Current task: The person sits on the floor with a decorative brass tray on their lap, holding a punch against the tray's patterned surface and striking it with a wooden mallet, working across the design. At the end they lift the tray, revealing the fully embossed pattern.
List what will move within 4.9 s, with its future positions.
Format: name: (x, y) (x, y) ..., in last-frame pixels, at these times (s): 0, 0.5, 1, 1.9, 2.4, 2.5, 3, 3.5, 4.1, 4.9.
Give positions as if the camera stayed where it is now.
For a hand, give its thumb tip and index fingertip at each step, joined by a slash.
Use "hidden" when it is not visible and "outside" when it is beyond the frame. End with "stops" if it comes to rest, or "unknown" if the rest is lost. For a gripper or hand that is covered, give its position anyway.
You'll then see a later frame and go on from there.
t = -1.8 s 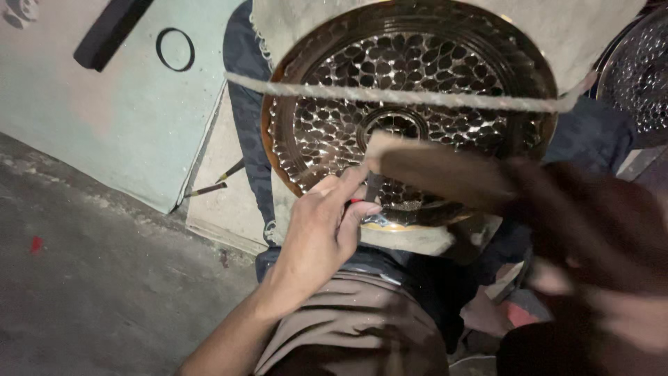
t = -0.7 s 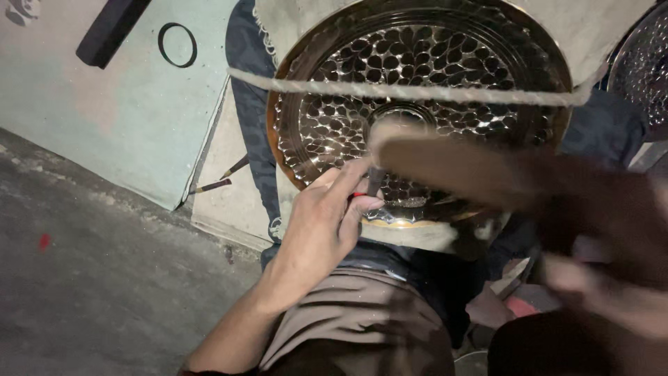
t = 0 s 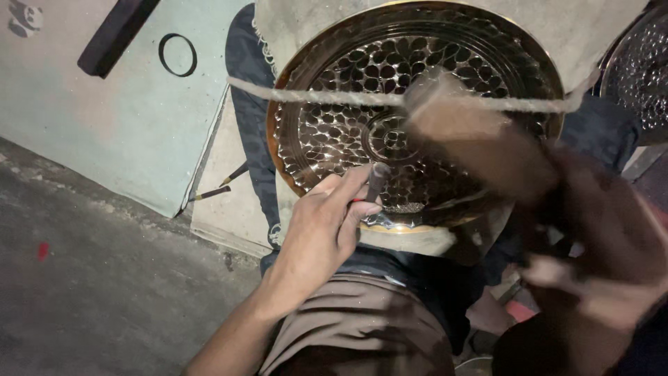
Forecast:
wooden mallet stick: (496, 155) (485, 159) (493, 170) (502, 175) (507, 129) (456, 173) (486, 174) (454, 181) (451, 192) (617, 188)
thick steel punch: (375, 185) (371, 184) (373, 185) (368, 180) (367, 179) (366, 180) (364, 180) (359, 184) (357, 182) (358, 174)
left hand: (369, 203)/(376, 165) (361, 205)/(369, 159) (362, 202)/(373, 164) (356, 200)/(364, 157) (355, 196)/(364, 155) (355, 198)/(361, 157) (358, 200)/(363, 156) (349, 201)/(364, 153) (342, 202)/(366, 158) (343, 195)/(358, 153)
right hand: (531, 204)/(568, 142) (533, 237)/(543, 174) (516, 236)/(512, 175) (513, 221)/(530, 152) (517, 197)/(540, 155) (505, 225)/(523, 177) (539, 219)/(557, 174) (512, 232)/(518, 174) (510, 233)/(506, 199) (512, 228)/(547, 168)

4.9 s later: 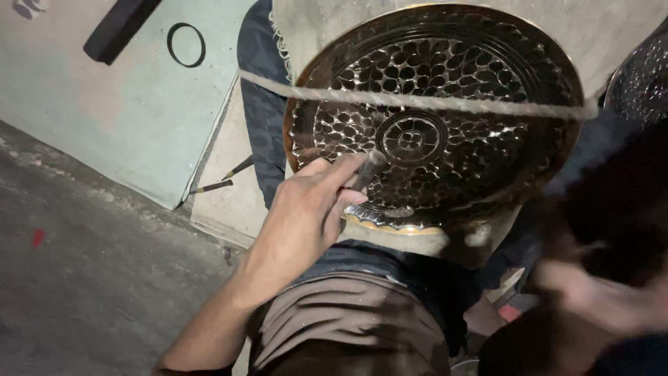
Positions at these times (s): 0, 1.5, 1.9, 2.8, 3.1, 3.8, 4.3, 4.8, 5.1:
brass tray with bold petal pattern: (429, 119) (414, 122) (459, 172) outside stops
brass tray with fine honeycomb pattern: (642, 89) (642, 89) (642, 89) (642, 89) (655, 84) (648, 147) outside (423, 129) (426, 125)
wooden mallet stick: (621, 198) (576, 142) outside outside (661, 155) outside (641, 145) (561, 36) (570, 40)
thick steel punch: (364, 174) (237, 89) (249, 23) (255, 69) (253, 63) (266, 79) (403, 206) (416, 181) (414, 146)
pale twisted rope: (417, 102) (413, 94) (430, 52) (404, 85) (400, 83) (409, 76) (408, 218) (396, 210) (413, 185)
left hand: (348, 195)/(365, 153) (260, 105)/(249, 78) (264, 55)/(240, 17) (273, 87)/(256, 62) (271, 81)/(256, 56) (282, 94)/(262, 61) (386, 207)/(405, 196) (400, 198)/(415, 175) (398, 164)/(401, 142)
right hand: (515, 233)/(553, 175) (481, 188)/(521, 170) (548, 207)/(587, 182) outside (634, 125)/outside (663, 180)/outside outside (566, 89)/(548, 32) (556, 106)/(570, 20)

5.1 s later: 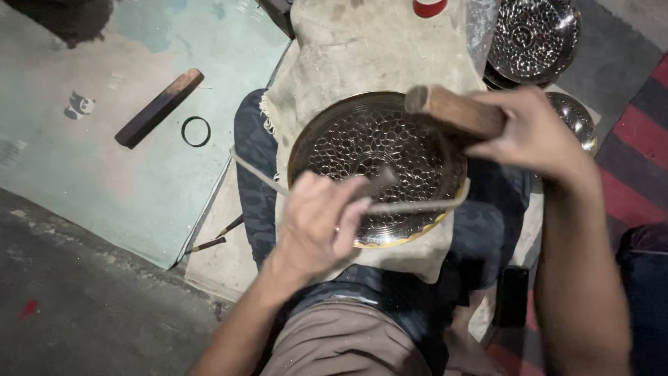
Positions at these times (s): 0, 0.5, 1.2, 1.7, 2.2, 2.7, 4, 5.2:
wooden mallet stick: (464, 115) (505, 182) (566, 243) (518, 198) (431, 151) (426, 192) (417, 189) (453, 152)
thick steel punch: (372, 188) (233, 57) (331, 202) (376, 214) stops
pale twisted rope: (371, 209) (364, 152) (364, 145) stops
left hand: (362, 202)/(362, 186) (251, 80)/(259, 86) (333, 223)/(334, 224) (380, 240)/(370, 224) (382, 236)/(369, 217) (381, 236)/(368, 214) (379, 239)/(373, 212) (376, 242)/(368, 215)
right hand: (470, 157)/(461, 104) (457, 187)/(486, 175) (511, 231)/(533, 217) (497, 240)/(520, 202) (477, 211)/(463, 153) (477, 220)/(442, 171) (475, 227)/(450, 189) (480, 221)/(469, 174)

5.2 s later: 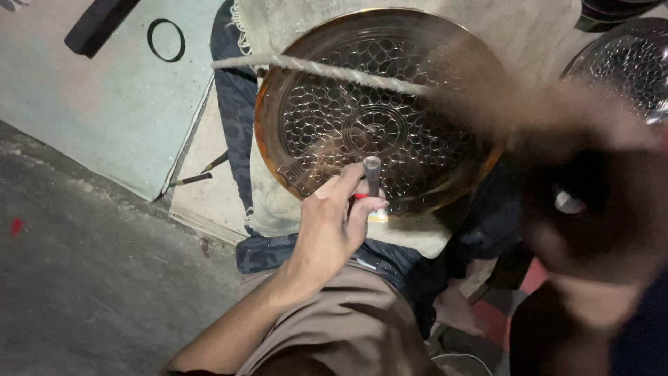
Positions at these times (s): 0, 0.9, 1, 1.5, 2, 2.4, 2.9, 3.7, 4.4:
wooden mallet stick: (496, 104) (578, 173) (577, 175) (597, 167) (588, 172) (568, 162) (486, 114) (481, 126) (459, 144)
thick steel punch: (373, 181) (227, 197) stops
slim steel punch: (192, 180) (193, 179) (195, 183) (246, 174) (349, 179) (361, 182) (365, 181) (369, 180) (372, 184)
left hand: (376, 198)/(371, 167) (196, 189)/(195, 171) (191, 191)/(191, 168) (231, 175)/(243, 167) (359, 203)/(354, 172) (370, 203)/(362, 170) (370, 199)/(364, 165) (362, 200)/(362, 164) (360, 203)/(366, 168)
right hand: (507, 201)/(510, 140) (529, 199)/(565, 178) (524, 197)/(561, 176) (535, 191)/(583, 170) (526, 182)/(551, 179) (525, 190)/(605, 142) (497, 184)/(487, 157) (493, 183)/(481, 151) (513, 202)/(484, 168)

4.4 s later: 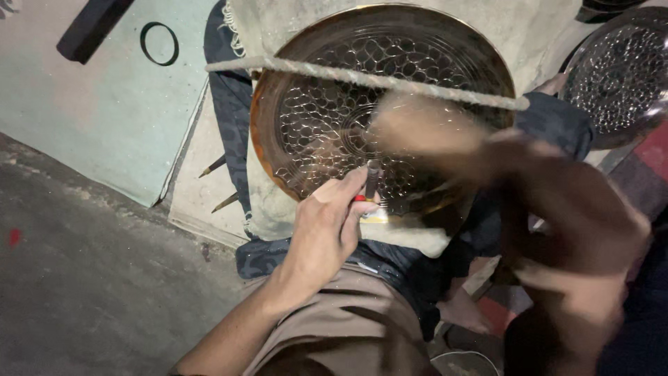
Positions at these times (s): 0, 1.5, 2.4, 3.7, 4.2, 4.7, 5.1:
wooden mallet stick: (459, 141) (436, 138) (507, 89) (480, 112) (444, 164) (463, 158) (482, 131)
slim steel punch: (372, 184) (361, 183) (351, 184) (360, 183) (360, 187) (355, 188) (355, 183)
left hand: (360, 204)/(366, 168) (353, 206)/(354, 171) (354, 203)/(347, 176) (344, 207)/(350, 168) stops
right hand: (516, 199)/(486, 165) (472, 193)/(462, 152) (490, 159)/(480, 129) (476, 220)/(491, 165) (463, 215)/(499, 142) (475, 230)/(505, 156) (494, 215)/(530, 150)

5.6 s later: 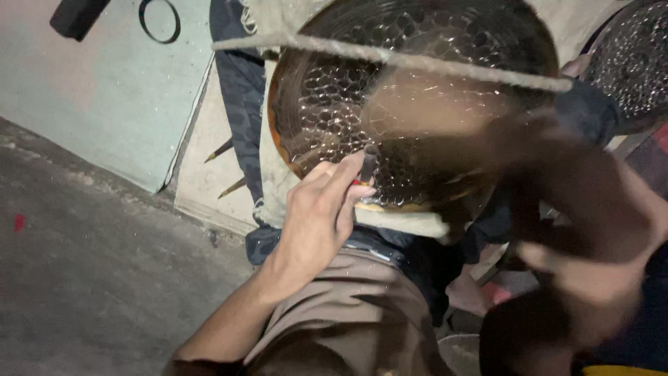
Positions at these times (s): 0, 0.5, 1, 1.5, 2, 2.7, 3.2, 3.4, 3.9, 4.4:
wooden mallet stick: (464, 120) (442, 159) (566, 127) (431, 148) (480, 134) (441, 149) (567, 133) (615, 126) (432, 156) (448, 161)
left hand: (353, 191)/(361, 153) (349, 196)/(362, 154) (344, 190)/(359, 149) (341, 192)/(361, 149) (340, 191)/(361, 149) (345, 186)/(366, 145) (335, 183)/(354, 143) stops
right hand: (485, 198)/(513, 136) (495, 213)/(508, 165) (502, 194)/(527, 149) (477, 209)/(500, 155) (505, 191)/(549, 131) (500, 211)/(515, 173) (499, 214)/(554, 150) (502, 207)/(547, 148) (483, 193)/(490, 150) (489, 213)/(501, 149)

